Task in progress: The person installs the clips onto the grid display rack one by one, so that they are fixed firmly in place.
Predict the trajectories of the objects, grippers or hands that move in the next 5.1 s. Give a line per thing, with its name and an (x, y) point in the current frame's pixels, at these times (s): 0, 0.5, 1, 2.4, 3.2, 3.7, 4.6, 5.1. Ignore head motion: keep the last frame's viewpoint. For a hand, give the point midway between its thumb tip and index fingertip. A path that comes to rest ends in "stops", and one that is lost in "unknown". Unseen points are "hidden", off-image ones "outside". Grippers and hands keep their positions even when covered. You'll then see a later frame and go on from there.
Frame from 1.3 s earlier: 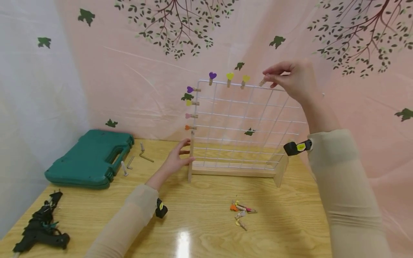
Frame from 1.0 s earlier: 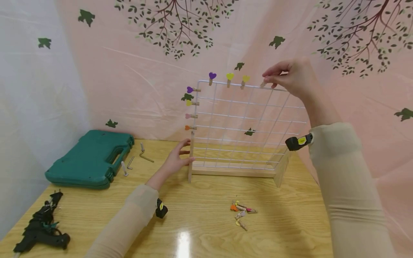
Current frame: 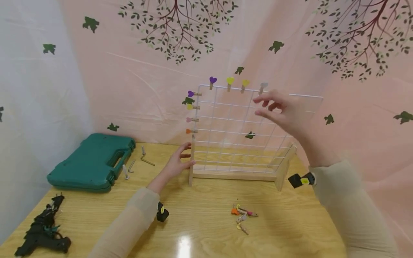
orange heart clip: (236, 212) (236, 212) (235, 211) (274, 120) (284, 88) stops
right hand: (256, 109) (239, 182) (232, 211) (275, 117) (285, 82) (285, 85) (245, 176) (238, 207)

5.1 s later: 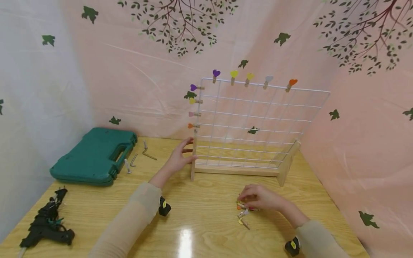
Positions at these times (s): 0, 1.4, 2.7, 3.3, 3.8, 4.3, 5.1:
yellow heart clip: (241, 201) (248, 193) (315, 84) (308, 84) stops
right hand: (242, 203) (249, 194) (318, 79) (310, 82) (311, 81) (310, 82) (256, 165)

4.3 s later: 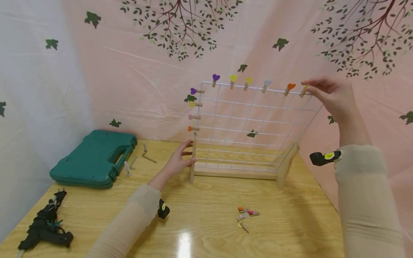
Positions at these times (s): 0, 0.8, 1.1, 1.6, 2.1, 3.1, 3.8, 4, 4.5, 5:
orange heart clip: (243, 210) (243, 210) (243, 210) (242, 206) (244, 192) (328, 92) (324, 89) (320, 92) stops
right hand: (308, 86) (255, 168) (243, 198) (243, 207) (243, 193) (331, 89) (330, 83) (324, 87) (325, 84) (279, 128)

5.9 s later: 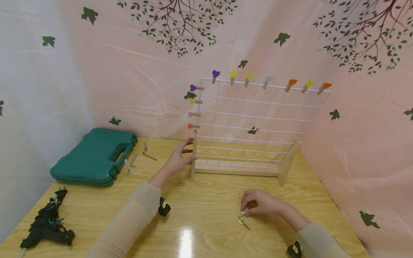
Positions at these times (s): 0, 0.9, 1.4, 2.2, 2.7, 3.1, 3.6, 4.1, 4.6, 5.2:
white heart clip: (243, 213) (289, 137) (326, 112) (326, 105) stops
magenta heart clip: (254, 210) (254, 210) (254, 210) (254, 210) (254, 210) (254, 210) (254, 210) (252, 207) (256, 203) (285, 155)
right hand: (244, 213) (292, 139) (331, 112) (329, 104) (329, 107) (280, 145) (252, 199) (250, 209) (253, 202) (286, 156)

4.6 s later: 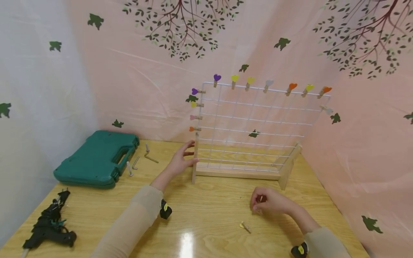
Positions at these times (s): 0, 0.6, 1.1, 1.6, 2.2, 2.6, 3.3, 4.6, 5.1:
magenta heart clip: (257, 206) (286, 157) (315, 130) (317, 122) stops
yellow heart clip: (245, 227) (245, 227) (245, 227) (245, 227) (245, 227) (245, 227) (245, 227) (249, 194) (278, 157)
right hand: (254, 205) (287, 158) (320, 131) (321, 122) (321, 121) (306, 134) (245, 202) (247, 196) (279, 159)

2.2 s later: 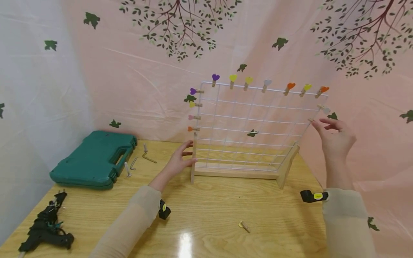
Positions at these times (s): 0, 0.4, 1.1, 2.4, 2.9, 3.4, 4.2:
yellow heart clip: (244, 227) (244, 227) (244, 227) (248, 194) (276, 157) (308, 143) (307, 134)
right hand: (318, 120) (304, 133) (244, 202) (246, 196) (278, 158) (312, 141) (311, 133)

